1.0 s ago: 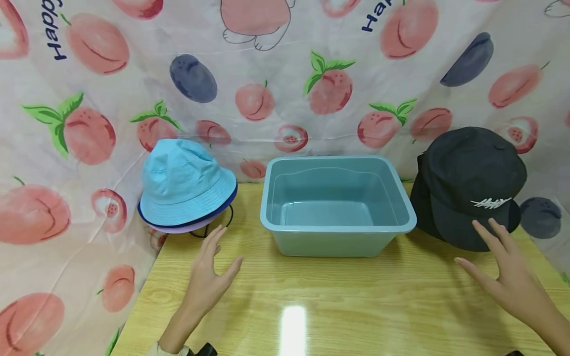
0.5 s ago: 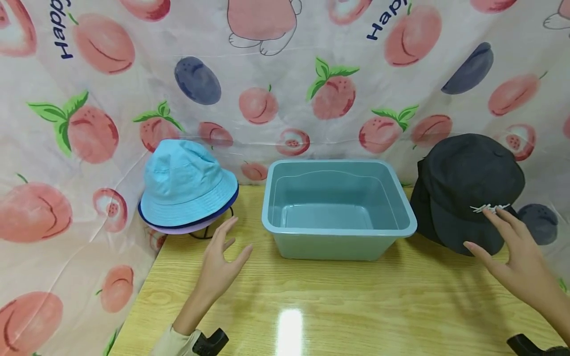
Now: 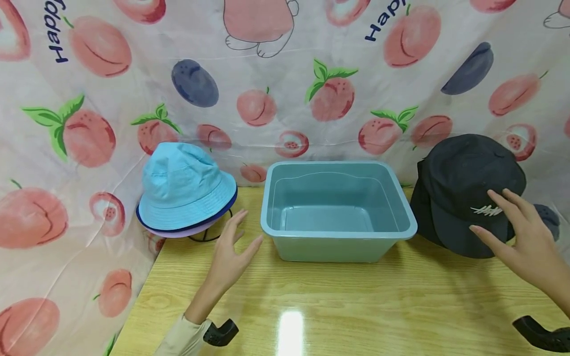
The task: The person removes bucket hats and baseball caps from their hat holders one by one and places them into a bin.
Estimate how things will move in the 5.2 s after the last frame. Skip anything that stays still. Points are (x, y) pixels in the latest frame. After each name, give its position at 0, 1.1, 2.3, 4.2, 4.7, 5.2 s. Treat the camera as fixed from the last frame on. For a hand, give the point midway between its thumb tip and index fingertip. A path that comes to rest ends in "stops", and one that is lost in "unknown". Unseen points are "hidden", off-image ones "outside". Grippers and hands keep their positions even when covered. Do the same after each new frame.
dark gray baseball cap with white logo: (471, 189) (471, 189) (469, 190) hidden hidden (458, 146)
left hand: (257, 222) (277, 213) unknown
right hand: (481, 206) (485, 162) (500, 155) unknown

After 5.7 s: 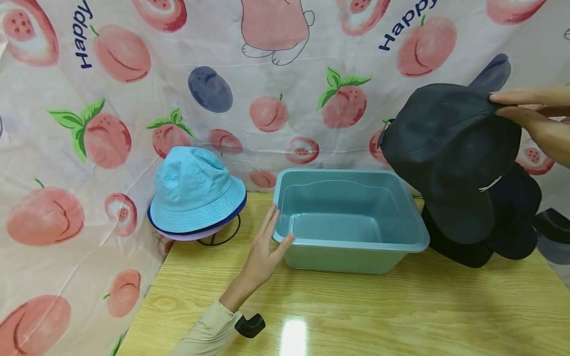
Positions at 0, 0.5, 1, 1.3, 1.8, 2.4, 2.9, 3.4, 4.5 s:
dark gray baseball cap with white logo: (452, 155) (429, 153) (407, 151) (396, 153) (382, 159) (368, 168) (361, 177) (356, 186) (351, 196)
right hand: (503, 99) (473, 99) (449, 101) (436, 106) (415, 117) (399, 129) (386, 140) (379, 152) (369, 167)

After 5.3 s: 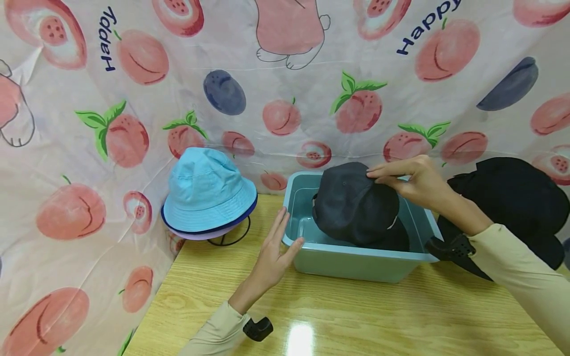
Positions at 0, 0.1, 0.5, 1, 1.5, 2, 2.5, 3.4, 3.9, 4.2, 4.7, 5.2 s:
dark gray baseball cap with white logo: (358, 207) (357, 207) (353, 212) (346, 217) (338, 220) (338, 221) (341, 228) (342, 230) (348, 227) stops
right hand: (375, 179) (374, 180) (368, 187) (359, 194) (347, 203) (339, 205) (332, 211) (333, 215) (339, 210) (342, 205) (354, 199) (372, 192)

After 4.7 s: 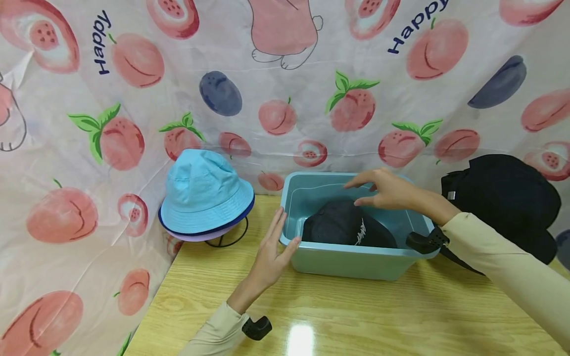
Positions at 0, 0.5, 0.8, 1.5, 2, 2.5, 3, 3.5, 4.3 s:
right hand: (350, 197) (367, 190) (375, 186) (398, 182) (419, 178) (437, 175) (461, 170) (480, 167) (504, 173)

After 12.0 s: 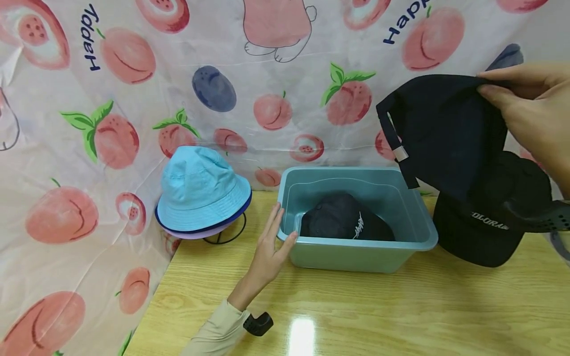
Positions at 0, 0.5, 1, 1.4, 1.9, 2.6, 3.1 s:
navy-black baseball cap with metal buckle: (444, 136) (422, 136) (405, 146) (388, 154) (377, 162) (370, 182) (365, 186)
right hand: (482, 75) (450, 81) (430, 94) (412, 107) (397, 118) (385, 139) (375, 146)

